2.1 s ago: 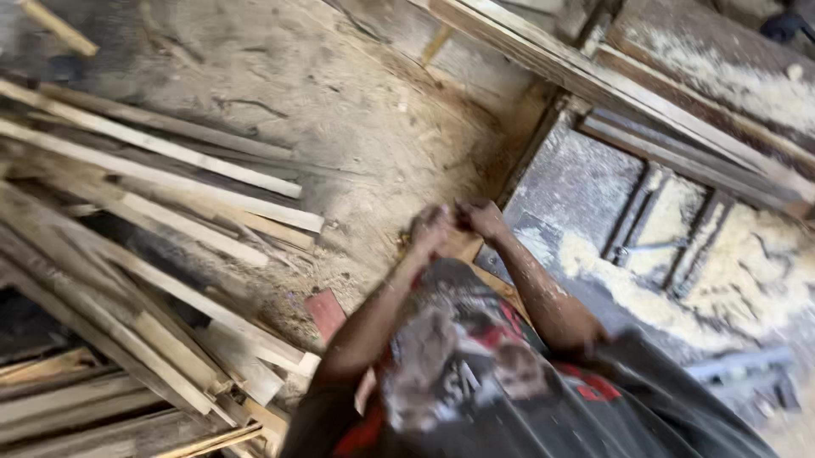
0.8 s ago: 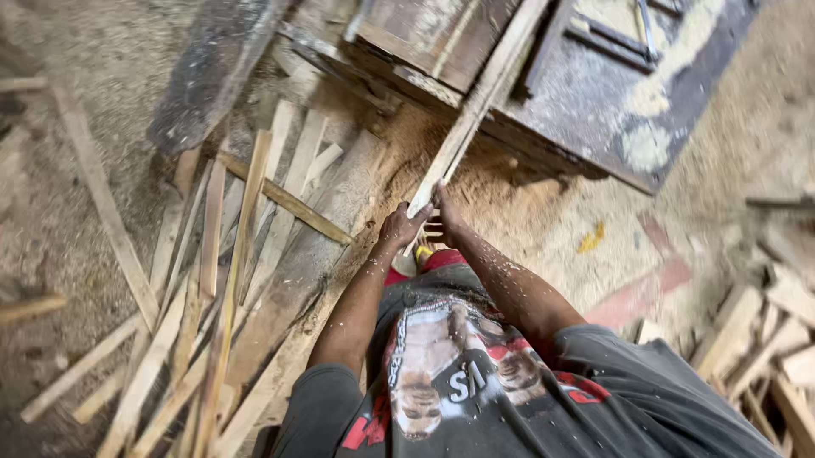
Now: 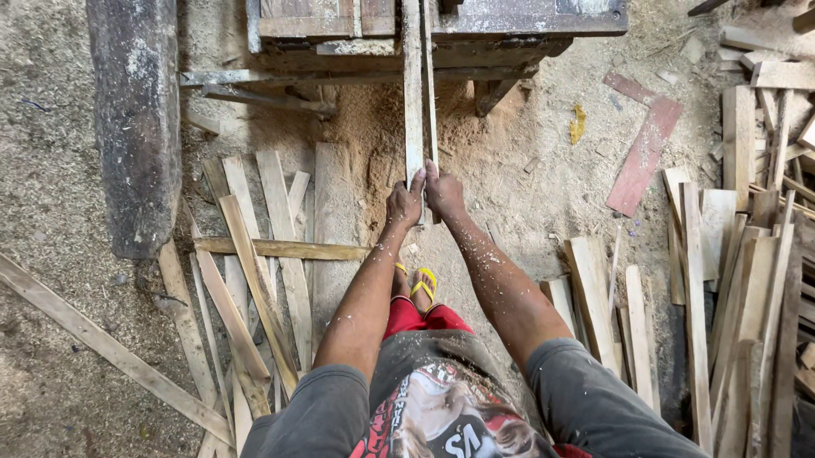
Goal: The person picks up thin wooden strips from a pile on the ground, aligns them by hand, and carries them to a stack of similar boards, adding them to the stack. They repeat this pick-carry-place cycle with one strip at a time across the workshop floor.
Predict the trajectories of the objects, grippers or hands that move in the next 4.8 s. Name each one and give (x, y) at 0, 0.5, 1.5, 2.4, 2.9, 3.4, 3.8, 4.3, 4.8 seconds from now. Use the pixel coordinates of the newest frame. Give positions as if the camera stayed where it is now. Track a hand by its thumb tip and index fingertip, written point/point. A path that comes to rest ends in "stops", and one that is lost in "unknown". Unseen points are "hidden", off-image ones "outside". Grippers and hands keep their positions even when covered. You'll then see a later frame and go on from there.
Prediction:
long thick pale wooden plank: (413, 95) (413, 116) (413, 143) (414, 171) (414, 190) (412, 211) (412, 223) (411, 244) (410, 269)
long thin wooden strip: (432, 99) (431, 118) (434, 144) (435, 170) (436, 189) (436, 210) (438, 222) (438, 242) (442, 266)
left hand: (426, 160)/(407, 180) (426, 171)/(403, 186) (426, 203)/(401, 212) (429, 234)/(406, 241) (430, 252)/(407, 259) (428, 273)/(403, 273) (428, 291)/(402, 290) (427, 313)/(406, 312) (425, 335)/(403, 330)
right hand: (420, 146)/(429, 170) (421, 160)/(431, 186) (423, 195)/(434, 212) (425, 226)/(435, 242) (426, 245)/(436, 257) (429, 267)/(436, 278) (431, 284)/(437, 296) (432, 306)/(438, 318) (436, 330)/(439, 342)

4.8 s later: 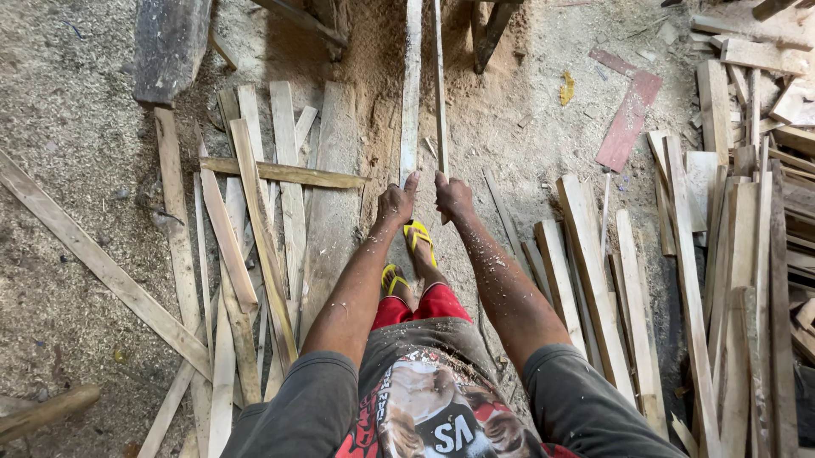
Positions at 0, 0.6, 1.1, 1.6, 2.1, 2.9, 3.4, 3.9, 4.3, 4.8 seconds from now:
long thick pale wooden plank: (411, 94) (410, 120) (409, 130) (409, 138) (411, 143) (411, 173) (410, 193) (411, 212) (410, 230) (410, 251)
long thin wooden strip: (441, 95) (444, 122) (444, 131) (445, 142) (445, 148) (449, 179) (449, 201) (452, 221) (455, 239) (458, 268)
left hand: (422, 164)/(401, 187) (421, 188)/(400, 210) (420, 204)/(398, 223) (420, 216)/(398, 235) (421, 227)/(398, 243) (422, 251)/(402, 265) (422, 266)/(399, 276) (425, 281)/(406, 294) (425, 296)/(406, 306) (425, 310)/(406, 317)
right hand: (432, 163)/(435, 188) (437, 197)/(439, 207) (439, 212)/(442, 220) (439, 225)/(442, 233) (440, 235)/(443, 243) (444, 259)/(446, 265) (444, 277)/(446, 281) (448, 294)/(453, 291) (449, 309)/(452, 310) (453, 330)/(454, 334)

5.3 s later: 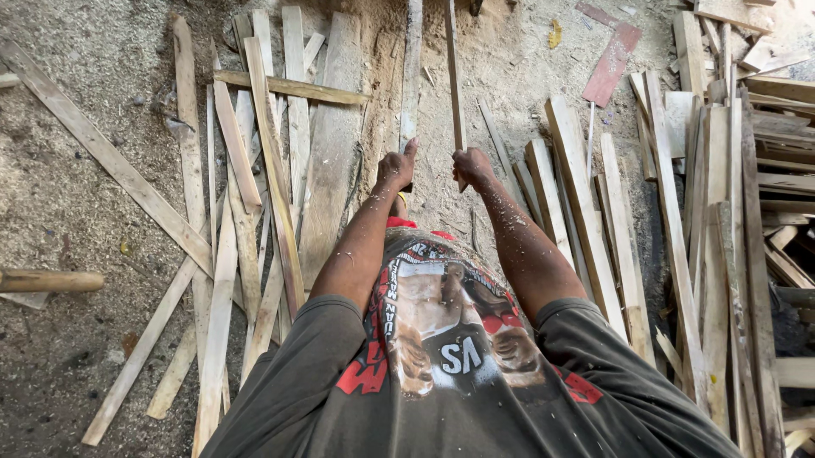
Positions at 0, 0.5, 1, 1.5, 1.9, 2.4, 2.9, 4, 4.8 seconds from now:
long thick pale wooden plank: (410, 79) (410, 88) (410, 97) (410, 112) (409, 122) (407, 139) (405, 159) (398, 181) (420, 258)
long thin wooden strip: (456, 81) (455, 93) (454, 102) (459, 120) (458, 131) (457, 153) (455, 177) (448, 203) (461, 298)
left hand: (423, 127)/(406, 159) (423, 143)/(407, 174) (424, 153)/(408, 185) (423, 167)/(408, 198) (423, 179)/(404, 205) (422, 195)/(403, 222) (420, 215)/(399, 237) (412, 261)/(388, 277) (438, 364)/(435, 362)
right hand: (449, 144)/(448, 159) (449, 159)/(447, 173) (448, 172)/(449, 183) (452, 186)/(452, 196) (451, 198)/(451, 212) (453, 215)/(449, 231) (450, 239)/(462, 210) (446, 293)/(457, 251) (464, 405)/(468, 365)

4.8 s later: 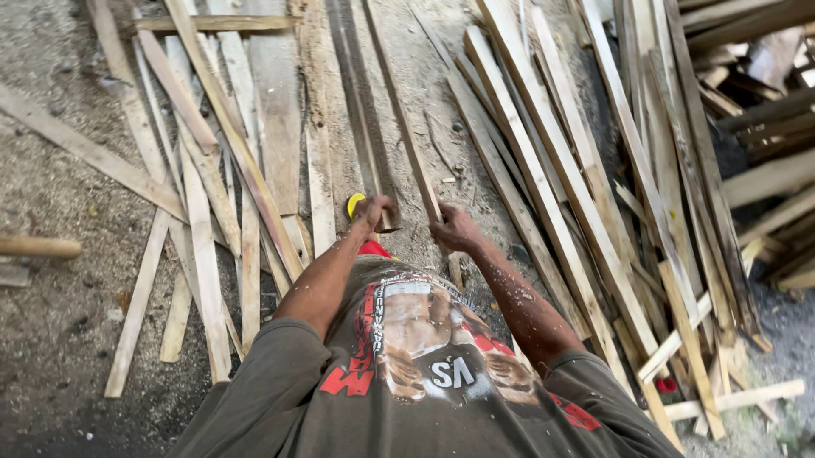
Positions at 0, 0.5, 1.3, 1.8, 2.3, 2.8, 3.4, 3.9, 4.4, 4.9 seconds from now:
long thick pale wooden plank: (360, 102) (359, 105) (323, 56) outside outside outside stops
long thin wooden strip: (405, 127) (412, 126) (384, 60) outside outside outside outside outside outside outside
left hand: (400, 195)/(399, 203) (383, 196)/(398, 197) (341, 108)/(347, 110) outside outside outside (413, 50)/(417, 54) outside outside outside
right hand: (430, 224)/(429, 195) (440, 228)/(432, 218) (415, 160)/(416, 155) (375, 48)/(380, 47) outside (387, 65)/(386, 69) outside (435, 9)/(461, 4) outside outside

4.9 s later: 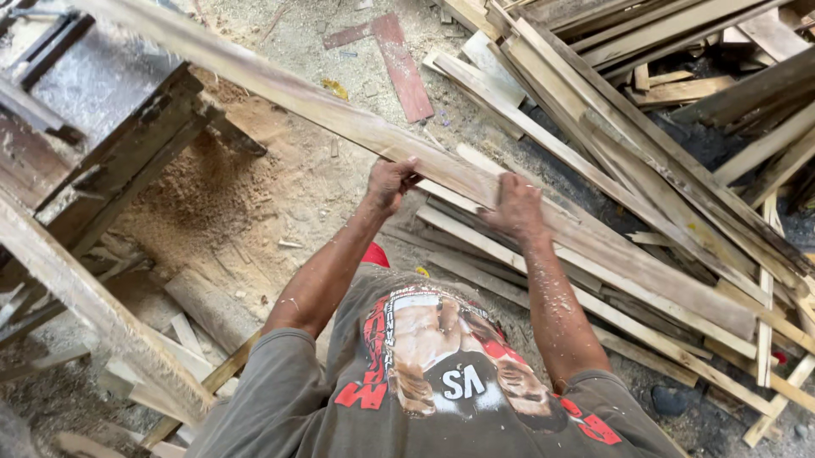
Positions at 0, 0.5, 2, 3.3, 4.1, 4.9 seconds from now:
long thin wooden strip: (427, 163) (380, 50) outside outside outside hidden
left hand: (418, 152)/(419, 150) (365, 33)/(367, 27) outside outside outside outside
right hand: (482, 212)/(503, 183) (398, 96)/(417, 68) outside outside outside outside

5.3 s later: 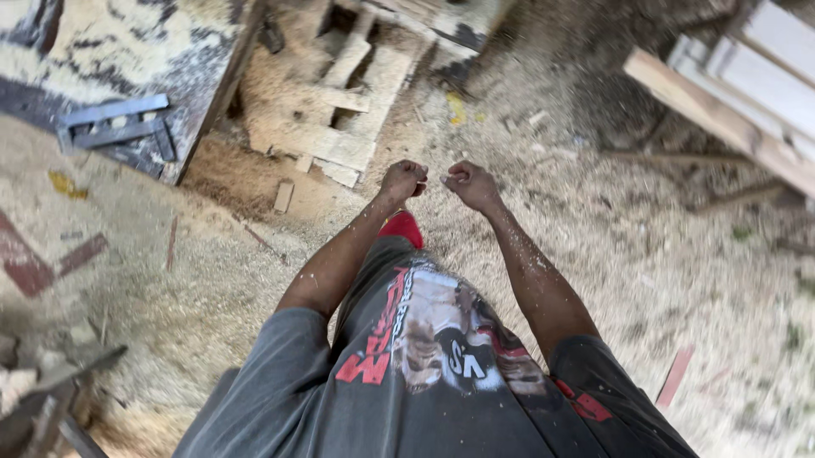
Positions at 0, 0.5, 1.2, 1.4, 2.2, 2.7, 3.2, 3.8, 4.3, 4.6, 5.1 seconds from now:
long thick pale wooden plank: hidden outside outside outside (561, 109) (620, 144) (708, 210) (726, 203) (722, 196) (726, 197) (729, 195)
left hand: (432, 162)/(428, 170) (393, 61)/(396, 71) (427, 80)/(430, 86) (456, 92)/(456, 99) (629, 131)/(593, 161) (703, 164)/(661, 183) (778, 217)/(728, 229) (792, 211)/(756, 222) (780, 200)/(743, 212) (786, 202)/(751, 214) (783, 199)/(743, 214)
right hand: (439, 176)/(450, 170) (420, 24)/(437, 5) (401, 22)/(398, 17) (432, 42)/(426, 19) (660, 195)/(642, 167) (745, 233)/(712, 208) (804, 282)/(765, 253) (808, 272)/(774, 247) (811, 267)/(774, 239) stops

